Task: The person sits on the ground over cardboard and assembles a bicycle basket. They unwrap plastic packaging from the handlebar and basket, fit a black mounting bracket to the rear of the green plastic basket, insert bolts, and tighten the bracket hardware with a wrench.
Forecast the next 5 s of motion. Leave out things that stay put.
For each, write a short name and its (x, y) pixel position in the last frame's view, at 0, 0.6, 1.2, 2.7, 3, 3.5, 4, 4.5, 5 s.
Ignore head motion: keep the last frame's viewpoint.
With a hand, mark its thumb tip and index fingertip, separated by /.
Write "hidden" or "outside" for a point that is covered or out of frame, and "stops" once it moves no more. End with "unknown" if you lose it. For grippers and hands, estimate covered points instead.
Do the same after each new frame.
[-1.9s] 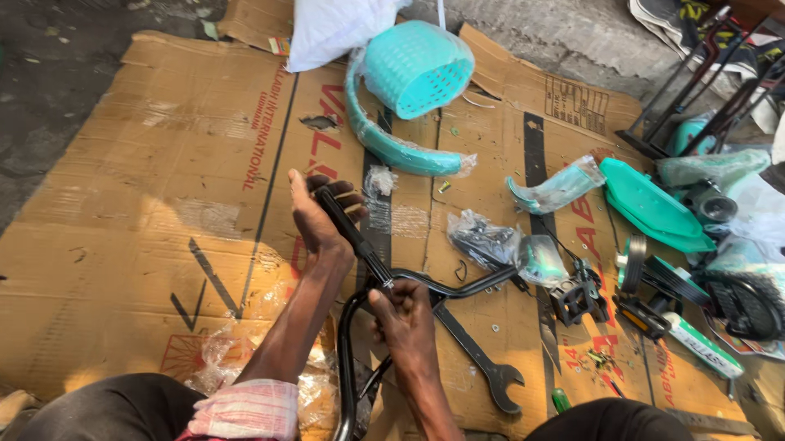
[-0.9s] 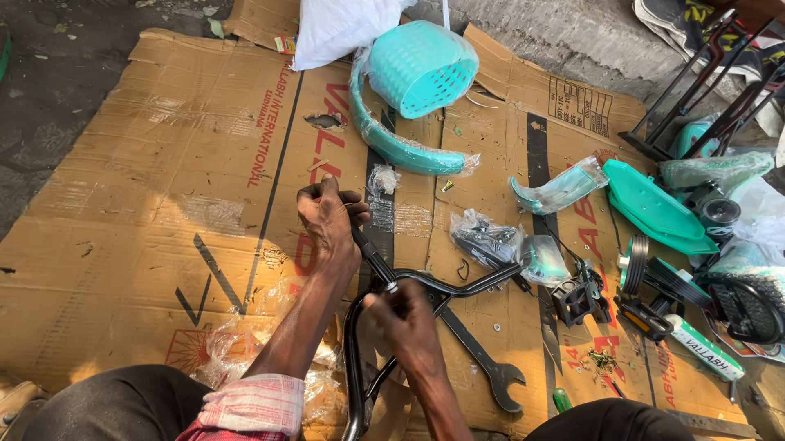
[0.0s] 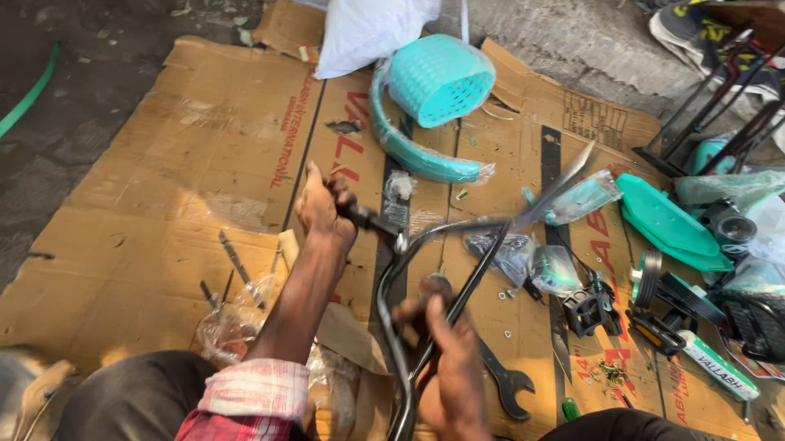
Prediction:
black bicycle handlebar: (402, 263) (312, 159) (327, 189) (305, 187) stops
green plastic basket: (442, 81) (442, 81) (442, 81) (448, 186) (414, 220) (422, 225) (410, 202) (398, 195) (409, 181)
clear plastic basket wrapper: (437, 78) (437, 78) (437, 78) (435, 190) (414, 220) (422, 225) (437, 196) (427, 180) (434, 188)
long plastic-wrapped green mudguard: (407, 152) (407, 152) (407, 152) (384, 155) (376, 119) stops
left hand: (306, 157)/(334, 167) (236, 168)/(262, 174) (286, 153)/(253, 164) (351, 146)/(339, 154) (371, 195)/(358, 153) (377, 232)/(362, 176) (381, 198)/(346, 153) (421, 196)/(425, 192) (446, 238)/(440, 230)
right hand: (438, 306)/(422, 295) (326, 213)/(318, 193) (321, 325)/(311, 313) (465, 246)/(449, 228) (429, 320)/(419, 313) (396, 239)/(412, 207) (501, 156)/(495, 153) (504, 169)/(488, 167) (477, 164)/(478, 168)

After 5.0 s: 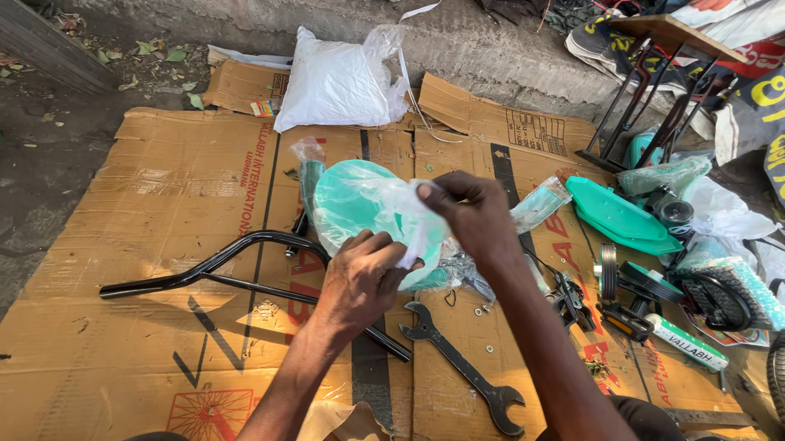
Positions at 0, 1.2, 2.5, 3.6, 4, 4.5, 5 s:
green plastic basket: (368, 218) (391, 224) (395, 233) (327, 231) (251, 186) (265, 209) (368, 231)
clear plastic basket wrapper: (392, 220) (349, 205) (331, 259) (590, 218) (591, 267) (336, 392) (320, 387)
round white and green star disc: hidden hidden hidden (246, 263) (289, 279) (283, 286) (257, 269)
left hand: (411, 267)/(404, 260) (394, 258)/(386, 240) (357, 253)/(366, 247) (271, 236)/(284, 223) (242, 214)/(256, 192) (223, 239)/(236, 219) (325, 230)/(322, 221)
right hand: (427, 193)/(430, 196) (415, 264)/(411, 259) (465, 239)/(458, 245) (763, 117)/(737, 68) (774, 299)/(762, 220) outside/(292, 407) outside/(315, 409)

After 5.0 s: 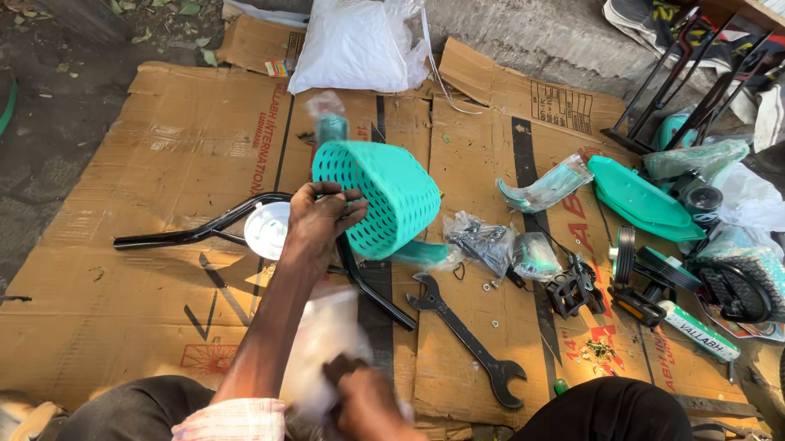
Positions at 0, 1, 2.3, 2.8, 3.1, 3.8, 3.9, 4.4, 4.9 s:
green plastic basket: (380, 198) (352, 176) stops
clear plastic basket wrapper: (325, 349) (389, 221) outside (300, 31) (329, 245) (463, 243) (551, 222) (276, 182) (286, 235)
white plastic bag: (356, 47) (356, 47) (358, 1) (226, 114) (201, 108) (199, 121) (208, 121) (289, 312) (268, 326)
brown paper and plastic wrapping scraps: hidden (348, 265) outside (322, 92) (355, 267) (497, 251) (610, 264) (251, 251) (254, 308)
left hand: (336, 195)/(334, 186) (347, 181)/(402, 179) (289, 136)/(290, 134) (229, 150)/(211, 108) (154, 129)/(124, 107) (189, 150)/(155, 75) (215, 143)/(180, 62) (266, 254)/(211, 223) (221, 266)/(219, 231)
right hand: (330, 407)/(320, 369) (360, 289)/(399, 208) outside (388, 106)/(375, 78) (368, 271)/(364, 267) (475, 274)/(478, 250) (529, 264)/(532, 240) (348, 241)/(360, 197) (322, 308)/(299, 268)

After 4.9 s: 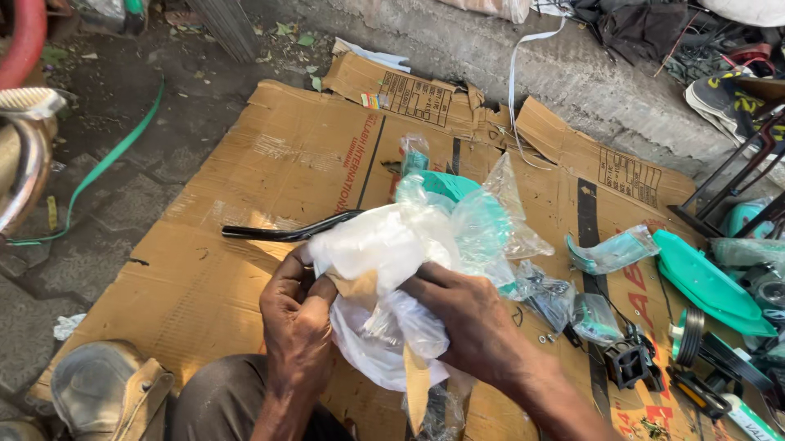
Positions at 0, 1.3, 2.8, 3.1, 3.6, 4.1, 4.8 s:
green plastic basket: (456, 206) (456, 206) (456, 206) (456, 206) (456, 206) (456, 206) (457, 224)
white plastic bag: (374, 337) (401, 327) (414, 306) (418, 309) (354, 248) (391, 62) (353, 85)
left hand: (334, 274)/(336, 242) (363, 286)/(368, 289) (396, 287)/(397, 284) (370, 269)/(374, 272) (493, 257)/(499, 261) (324, 216)/(313, 200) (374, 225)/(376, 229)
right hand: (411, 331)/(398, 289) (337, 343)/(331, 324) (378, 360)/(375, 348) (365, 325)/(367, 311) (403, 316)/(455, 255) (430, 45)/(456, 16) (471, 245)/(497, 217)

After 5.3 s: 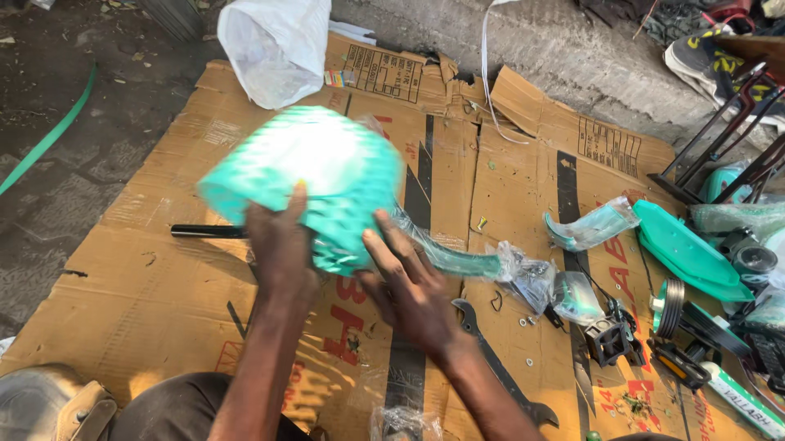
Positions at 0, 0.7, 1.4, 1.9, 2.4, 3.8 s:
green plastic basket: (307, 184) (290, 181) (400, 227) (395, 231) (405, 219) (424, 235)
round white and green star disc: (383, 229) (468, 218) (430, 254) (454, 261) (428, 254) (424, 250)
left hand: (301, 183)/(294, 172) (284, 172)/(305, 183) (400, 245)/(403, 233) (449, 282)/(430, 241) (416, 263)/(418, 240) (404, 272)/(398, 244)
right hand: (362, 276)/(371, 238) (504, 237)/(503, 216) (453, 259)/(458, 231) (477, 264)/(492, 228) (449, 265)/(460, 254) (443, 273)/(461, 256)

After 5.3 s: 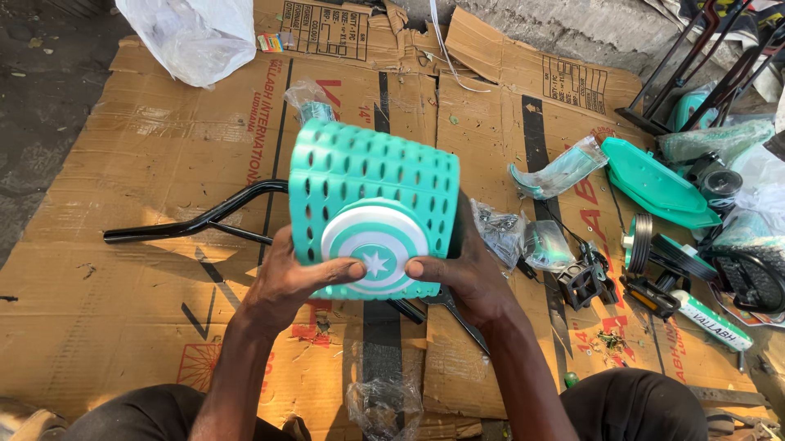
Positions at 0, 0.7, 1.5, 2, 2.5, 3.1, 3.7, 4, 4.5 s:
black bicycle handlebar: (272, 187) (272, 187) (272, 187) (272, 187) (272, 187) (272, 187) (272, 187) (272, 187) (266, 173)
green plastic basket: (374, 208) (390, 204) (391, 209) (394, 210) (504, 80) (472, 134) stops
round white and green star disc: (374, 251) (393, 241) (396, 239) (397, 240) hidden hidden hidden hidden hidden
small clear packet of hardware: (498, 230) (498, 230) (498, 230) (498, 230) (498, 230) (498, 230) (498, 230) (498, 230) (476, 223)
left hand: (361, 269)/(361, 239) (379, 241)/(363, 219) (370, 233)/(372, 209) (356, 241)/(362, 201) (116, 243)/(125, 193) (165, 305)/(167, 269) (280, 250)/(266, 219) (389, 229)/(375, 204) (335, 248)/(332, 248)
right hand: (408, 273)/(434, 179) (422, 252)/(444, 188) (444, 243)/(454, 198) (447, 265)/(459, 193) (481, 150)/(537, 101) (528, 233)/(509, 201) (494, 242)/(492, 235) (537, 262)/(533, 247) (470, 246)/(463, 244)

